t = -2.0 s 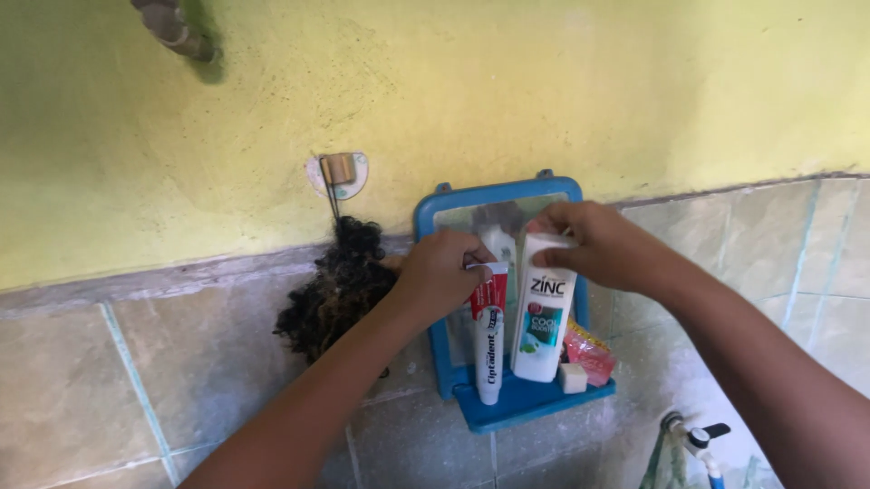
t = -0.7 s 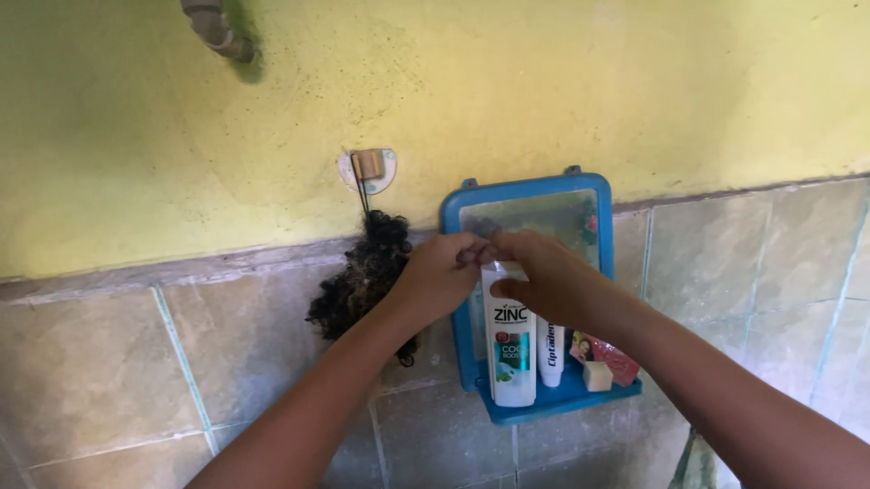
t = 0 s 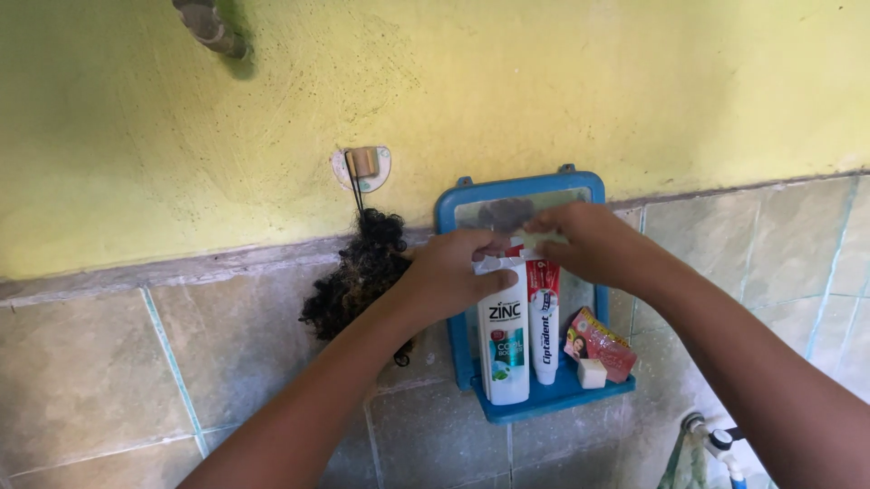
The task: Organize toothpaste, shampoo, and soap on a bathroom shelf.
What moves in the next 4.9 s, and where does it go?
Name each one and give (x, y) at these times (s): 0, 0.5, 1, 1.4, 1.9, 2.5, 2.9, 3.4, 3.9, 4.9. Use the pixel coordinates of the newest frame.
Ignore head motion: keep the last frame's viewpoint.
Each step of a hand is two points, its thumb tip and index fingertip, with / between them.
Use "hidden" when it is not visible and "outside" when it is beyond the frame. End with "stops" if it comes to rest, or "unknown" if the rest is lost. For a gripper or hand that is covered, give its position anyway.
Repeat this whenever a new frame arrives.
red and white Ciptadent toothpaste tube: (544, 319) (574, 285) (595, 309) (514, 330) (496, 333) (494, 325) (492, 326) (531, 317) (531, 326) (532, 345)
white Zinc shampoo bottle: (504, 331) (511, 329) (554, 319) (556, 333) (554, 336) (552, 322) (550, 321) (584, 286) (557, 315) (500, 335)
left hand: (512, 282)/(507, 247) (520, 280)/(520, 256) (562, 267)/(566, 245) (490, 260)/(498, 259) (473, 275)/(483, 261) (490, 279)/(494, 265) (486, 281)/(486, 268) (533, 265)/(532, 252) (539, 258)/(540, 254) (495, 261)/(494, 251)
right hand: (540, 247)/(529, 231) (587, 229)/(582, 221) (598, 243)/(594, 241) (511, 273)/(508, 264) (498, 272)/(493, 265) (534, 296)/(530, 249) (538, 305)/(540, 256) (574, 264)/(578, 210) (553, 295)/(543, 241) (496, 306)/(496, 258)

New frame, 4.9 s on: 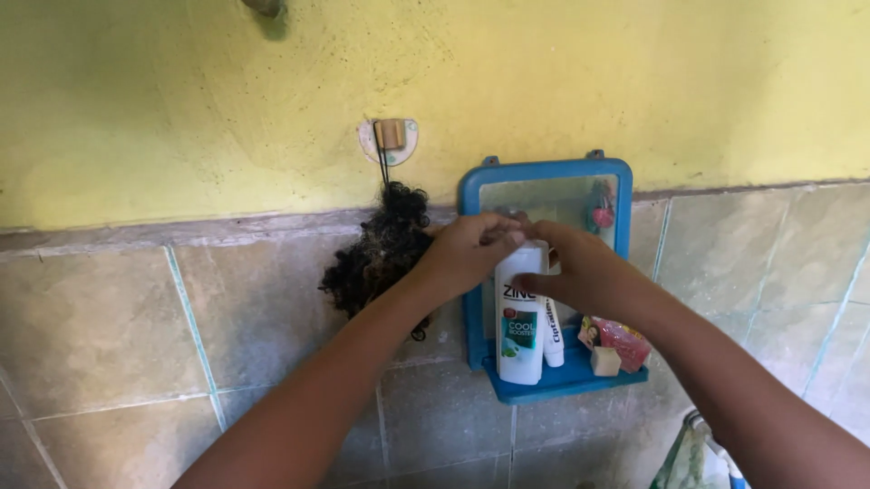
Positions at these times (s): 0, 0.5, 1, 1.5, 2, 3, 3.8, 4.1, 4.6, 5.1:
red and white Ciptadent toothpaste tube: (552, 326) (493, 355) (485, 361) (553, 355) (568, 309) (570, 318) (548, 324) stops
white Zinc shampoo bottle: (521, 314) (521, 319) (521, 327) (519, 334) (526, 325) (529, 323) (509, 323) stops
left hand: (521, 238)/(518, 229) (521, 250)/(516, 243) (521, 285)/(516, 256) (520, 300)/(521, 262) (528, 276)/(535, 247) (530, 277)/(523, 238) (348, 278)/(355, 241) (340, 290)/(344, 251) (313, 287)/(322, 259) (303, 275)/(309, 251)
right hand: (518, 284)/(520, 236) (557, 345)/(547, 321) (547, 376)/(526, 341) (537, 355)/(528, 338) (558, 332)/(556, 301) (559, 335)/(574, 307) (361, 259)/(349, 213) (347, 257)/(345, 219) (342, 256)/(332, 225) (334, 248)/(318, 219)

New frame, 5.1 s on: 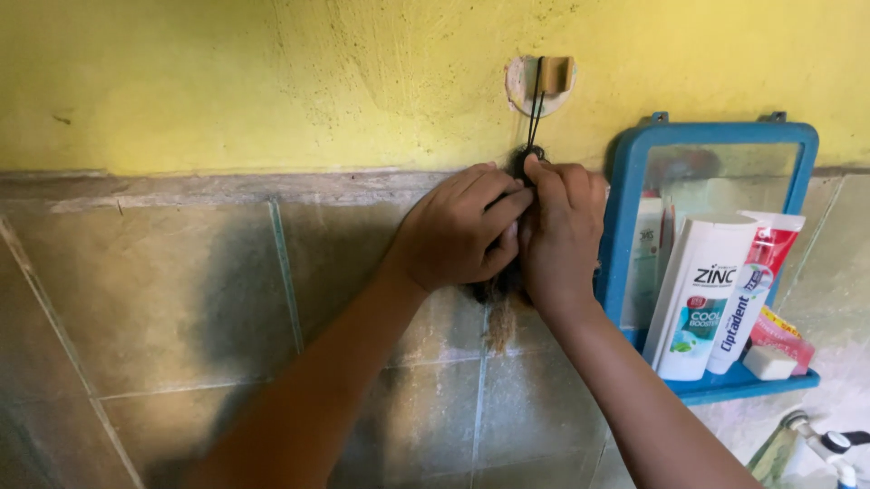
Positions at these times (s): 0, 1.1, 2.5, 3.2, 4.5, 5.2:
red and white Ciptadent toothpaste tube: (750, 291) (750, 291) (750, 291) (750, 291) (780, 304) outside
white Zinc shampoo bottle: (701, 299) (701, 299) (751, 309) (735, 308) (700, 304) (729, 302)
pink soap packet: (782, 340) (782, 340) (806, 343) (860, 342) outside outside
left hand: (510, 223)/(524, 195) (588, 241)/(593, 200) (749, 300)/(716, 236) (714, 311)/(675, 244) (707, 342)/(673, 298) (738, 336)/(705, 295)
right hand: (534, 197)/(530, 160) (689, 247)/(677, 198) (793, 338)/(790, 344) (772, 319)/(764, 313) (756, 291)/(740, 267) outside/(856, 235)

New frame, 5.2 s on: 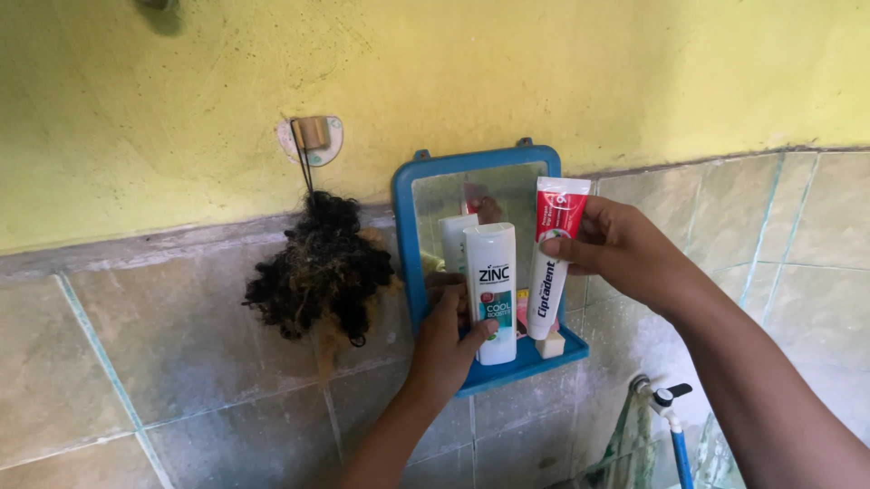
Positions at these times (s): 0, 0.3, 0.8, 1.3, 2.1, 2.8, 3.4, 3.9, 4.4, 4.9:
red and white Ciptadent toothpaste tube: (552, 258) (533, 271) (460, 307) (463, 311) (490, 300) (526, 288) (542, 309) (542, 309) (527, 298) (582, 259)
white Zinc shampoo bottle: (492, 295) (491, 295) (502, 305) (500, 301) (550, 260) (583, 256) (504, 290) (473, 307) (480, 309) (500, 299)
left hand: (498, 323)/(480, 292) (490, 317)/(462, 280) (474, 340)/(460, 316) (476, 342)/(458, 314) (501, 328)/(480, 298) (528, 319)/(509, 286) (502, 332)/(466, 276) (480, 336)/(457, 306) (488, 336)/(462, 301) (507, 326)/(481, 295)
right hand: (547, 244)/(544, 229) (531, 260)/(528, 245) (462, 295)/(473, 275) (503, 267)/(518, 218) (553, 240)/(566, 202) (585, 233)/(594, 195) (502, 274)/(511, 230) (529, 244)/(541, 204) (522, 264)/(529, 255) (586, 220)/(587, 218)

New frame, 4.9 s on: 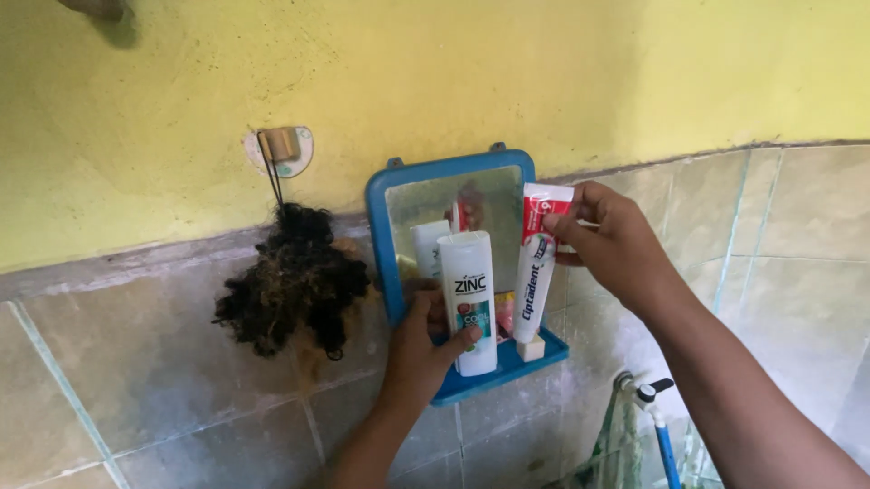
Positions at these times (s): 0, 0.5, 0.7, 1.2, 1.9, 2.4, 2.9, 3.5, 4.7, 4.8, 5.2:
red and white Ciptadent toothpaste tube: (537, 262) (538, 272) (482, 291) (428, 316) stops
white Zinc shampoo bottle: (470, 303) (495, 297) (484, 304) stops
left hand: (480, 329)/(454, 299) (495, 314)/(475, 291) (469, 317)/(457, 296) (443, 337)/(427, 316) (440, 335)/(426, 317) (444, 345)/(423, 311) (450, 359)/(426, 313) (451, 361)/(430, 317) (454, 357)/(427, 310) (462, 348)/(440, 305) (474, 330)/(456, 290)
right hand: (550, 222)/(551, 220) (549, 229)/(551, 222) (493, 251)/(499, 245) (433, 276)/(441, 264) (470, 294)/(426, 272) (483, 301)/(428, 278) (479, 319)/(433, 291) (485, 354)/(442, 332) (523, 350)/(478, 324) (530, 319)/(484, 292) (555, 339)/(491, 321)

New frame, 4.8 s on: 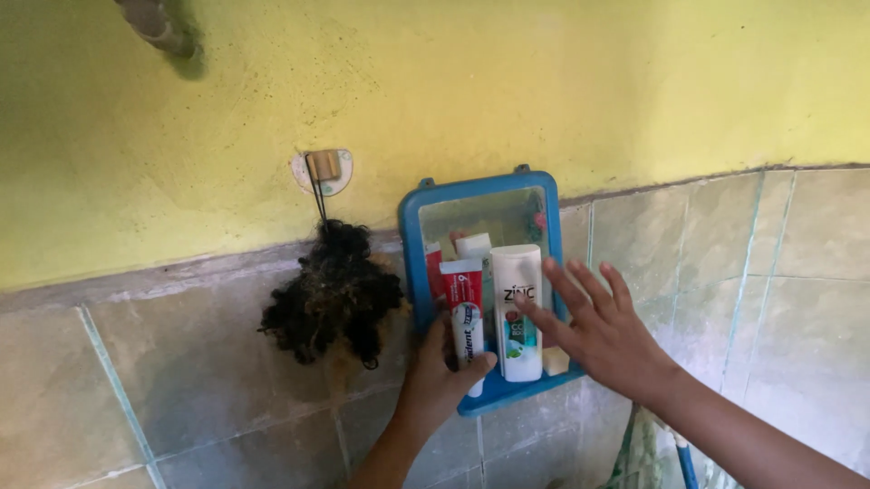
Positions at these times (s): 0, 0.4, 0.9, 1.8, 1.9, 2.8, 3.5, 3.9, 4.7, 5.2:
red and white Ciptadent toothpaste tube: (466, 325) (467, 321) (466, 316) (479, 309) (480, 306) (513, 288) (510, 283) (513, 282) (494, 285) (489, 292)
white Zinc shampoo bottle: (518, 314) (518, 314) (518, 314) (514, 302) (514, 299) (538, 282) (534, 282) (535, 281) (520, 285) (515, 290)
left hand: (493, 357)/(468, 315) (503, 340)/(483, 302) (502, 335)/(487, 302) (501, 310)/(489, 273) (501, 303)/(487, 265) (538, 294)/(529, 264) (537, 297)/(529, 268) (539, 300)/(534, 273) (520, 311)/(516, 279) (513, 319)/(507, 283)
right hand: (559, 330)/(516, 301) (583, 351)/(521, 332) (570, 364)/(511, 341) (524, 328)/(531, 271) (524, 325)/(534, 268) (549, 301)/(570, 257) (544, 332)/(543, 288) (545, 312)/(554, 267) (535, 328)/(529, 289) (530, 344)/(521, 305)

